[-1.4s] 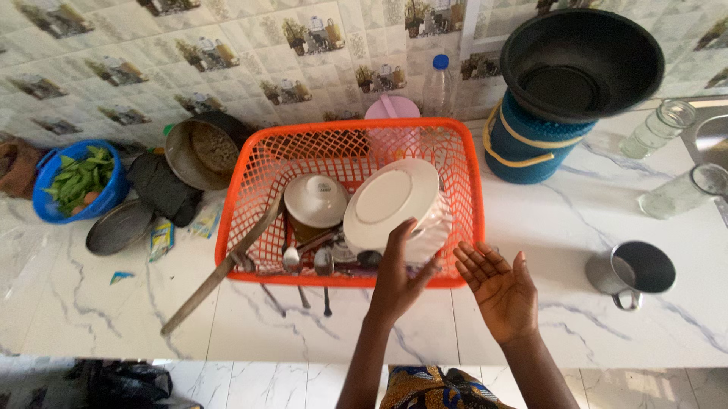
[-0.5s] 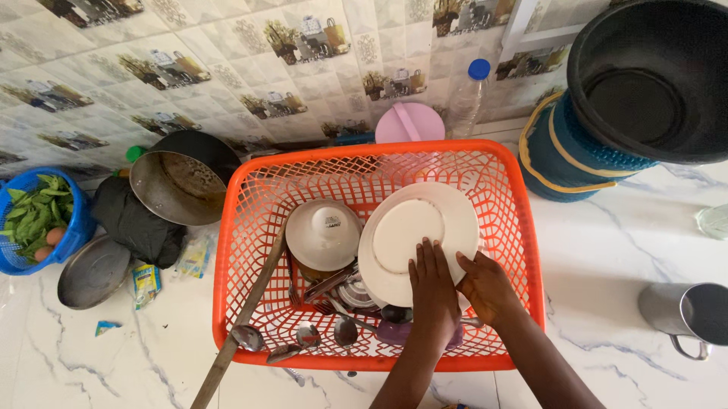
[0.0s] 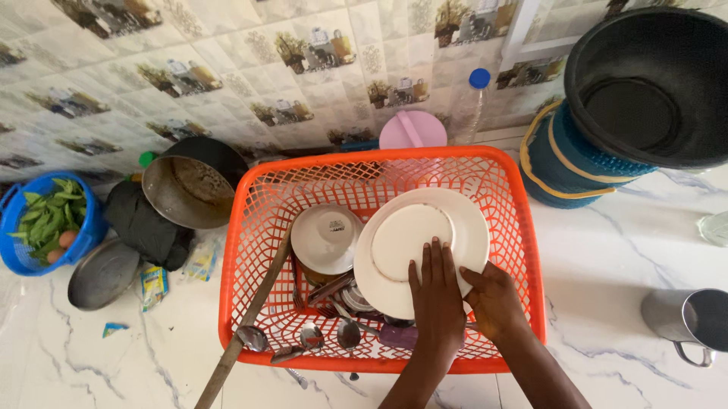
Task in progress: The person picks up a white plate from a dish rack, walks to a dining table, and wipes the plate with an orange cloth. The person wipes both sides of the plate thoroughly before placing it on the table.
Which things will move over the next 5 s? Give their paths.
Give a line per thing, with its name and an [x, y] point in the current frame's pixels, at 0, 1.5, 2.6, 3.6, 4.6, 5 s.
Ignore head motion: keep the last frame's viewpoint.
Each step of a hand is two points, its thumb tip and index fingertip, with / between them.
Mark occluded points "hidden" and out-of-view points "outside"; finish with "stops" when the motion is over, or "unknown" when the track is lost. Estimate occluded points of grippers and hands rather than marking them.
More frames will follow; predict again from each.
white dinner plate: [420, 249] outside hidden hidden hidden hidden
left hand: [450, 289]/[443, 245] outside unknown
right hand: [467, 269]/[458, 260] outside outside unknown

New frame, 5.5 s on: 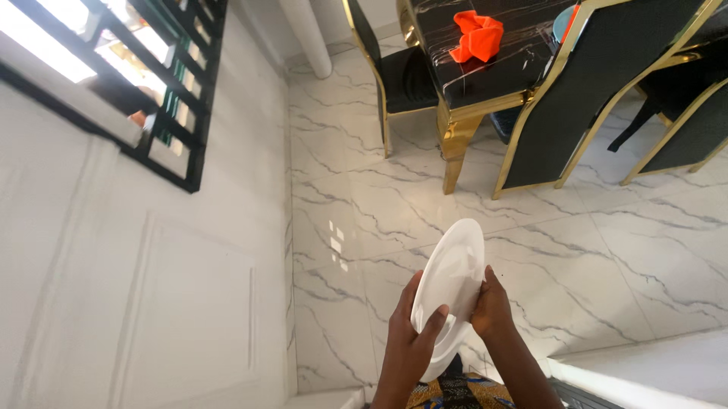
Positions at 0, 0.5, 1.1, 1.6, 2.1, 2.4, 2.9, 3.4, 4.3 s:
white dinner plate: [450, 291] [409, 160] [388, 83] [408, 11] outside outside outside outside outside
orange cloth: [477, 38] [477, 38] [477, 38] [477, 38] [477, 38] [477, 38] [471, 51] outside outside
left hand: [444, 306]/[423, 273] [391, 136]/[386, 124] [368, 51]/[366, 49] outside outside outside outside outside outside
right hand: [490, 269]/[465, 268] [443, 163]/[432, 171] [418, 94]/[408, 104] [438, 25]/[428, 32] [473, 17]/[467, 26] outside/[479, 9] [478, 49]/[486, 52] outside outside

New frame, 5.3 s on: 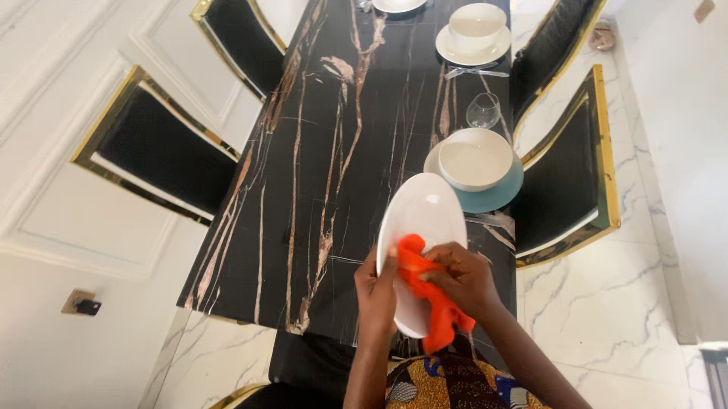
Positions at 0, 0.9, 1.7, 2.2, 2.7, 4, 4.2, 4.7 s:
white dinner plate: [422, 250] [410, 228] [408, 219] [433, 221] [440, 225] [429, 237] [413, 242] [425, 248]
orange cloth: [431, 290] [409, 275] [411, 258] [416, 260] [422, 249] [416, 229] [426, 239] [441, 248]
left hand: [393, 251]/[402, 241] [377, 238]/[380, 233] [373, 232]/[370, 221] [398, 238]/[405, 232] [409, 241]/[414, 222] [401, 249]/[410, 230] [408, 255]/[417, 227] [415, 263]/[428, 239]
right hand: [427, 276]/[430, 259] [408, 261]/[412, 240] [401, 276]/[410, 221] [432, 222]/[437, 208] [422, 220]/[431, 193] [404, 242]/[409, 217] [445, 212]/[454, 184] [472, 192]/[466, 188]

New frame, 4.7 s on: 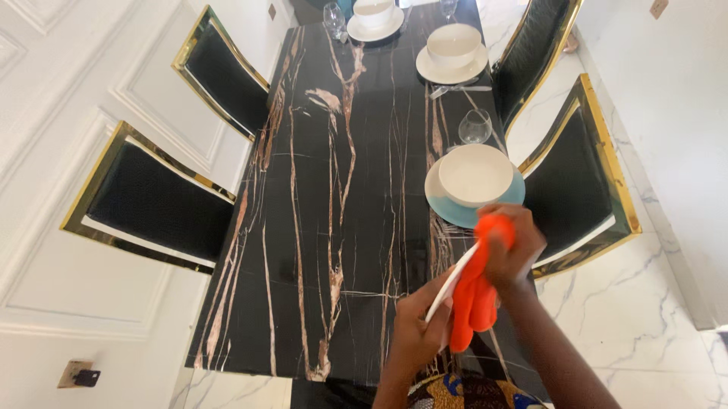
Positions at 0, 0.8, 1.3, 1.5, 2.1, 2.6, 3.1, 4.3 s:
white dinner plate: [452, 282] [454, 279] [454, 272] [463, 292] [470, 304] [452, 294] [480, 282] [474, 281]
orange cloth: [475, 284] [480, 285] [469, 288] [461, 302] [502, 285] [470, 290] [507, 282] [500, 280]
left hand: [444, 298]/[452, 271] [445, 300]/[446, 264] [442, 297]/[450, 261] [447, 297]/[450, 286] [453, 299]/[453, 289] [446, 297]/[448, 268] [469, 305]/[467, 268] [458, 301]/[455, 269]
right hand: [495, 221]/[486, 216] [496, 208]/[488, 207] [482, 221]/[473, 215] [434, 262]/[436, 253] [435, 253]/[449, 259] [460, 230]/[463, 228] [525, 206]/[517, 217] [509, 202]/[508, 215]

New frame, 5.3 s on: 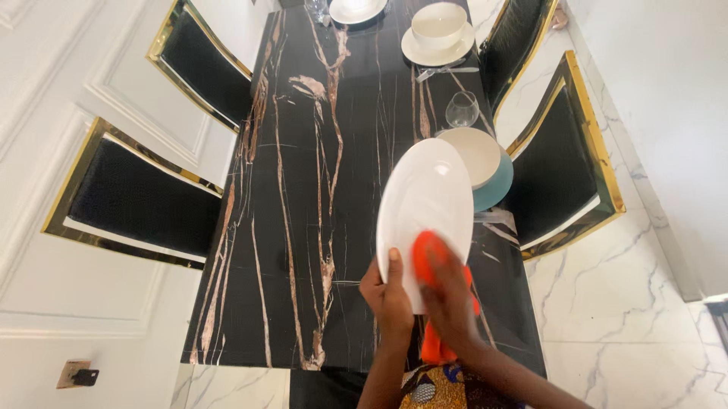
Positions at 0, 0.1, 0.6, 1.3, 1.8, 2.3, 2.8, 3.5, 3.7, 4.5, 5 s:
white dinner plate: [425, 225] [425, 227] [441, 254] [428, 241] [428, 239] [442, 255] [435, 242] [439, 247] [430, 235] [432, 246] [391, 230]
orange cloth: [436, 278] [445, 272] [465, 266] [441, 272] [446, 282] [460, 258] [443, 277] [434, 254] [434, 271] [449, 264] [407, 287]
left hand: [390, 251]/[406, 267] [387, 258]/[403, 254] [413, 274]/[413, 251] [391, 268]/[411, 269] [399, 259]/[415, 279] [427, 277]/[427, 256] [395, 261]/[412, 281] [407, 262]/[424, 267] [393, 262]/[411, 261] [412, 270]/[408, 245] [358, 259]/[380, 265]
right hand: [425, 281]/[428, 244] [409, 284]/[402, 257] [473, 209]/[481, 185] [410, 285]/[420, 251] [442, 258]/[447, 243] [461, 214]/[472, 195] [432, 283]/[430, 260] [437, 255]/[438, 223] [426, 280]/[422, 257] [453, 230]/[459, 216] [405, 295]/[392, 268]

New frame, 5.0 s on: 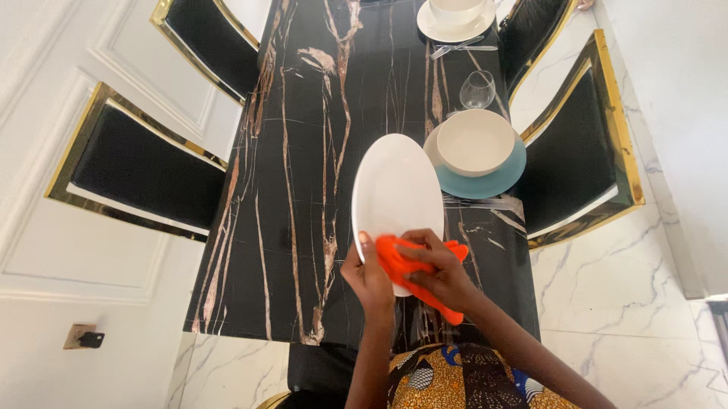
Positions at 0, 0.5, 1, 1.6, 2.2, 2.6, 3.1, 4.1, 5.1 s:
white dinner plate: [398, 212] [414, 235] [422, 227] [443, 241] [428, 230] [454, 246] [459, 232] [440, 197] [431, 223]
orange cloth: [412, 270] [463, 230] [448, 250] [445, 250] [468, 250] [459, 228] [485, 229] [437, 260] [482, 295]
left hand: [363, 240]/[386, 248] [373, 249]/[395, 256] [372, 228]/[396, 233] [408, 242]/[415, 237] [390, 237]/[406, 240] [435, 245]/[436, 235] [442, 250]/[439, 223] [422, 235]/[418, 209] [369, 233]/[356, 234]
right hand: [409, 279]/[397, 251] [460, 212]/[472, 190] [419, 284]/[406, 273] [446, 232]/[446, 212] [472, 236]/[475, 214] [460, 230]/[461, 203] [500, 191]/[506, 177] [433, 254]/[435, 227] [500, 222]/[484, 222]

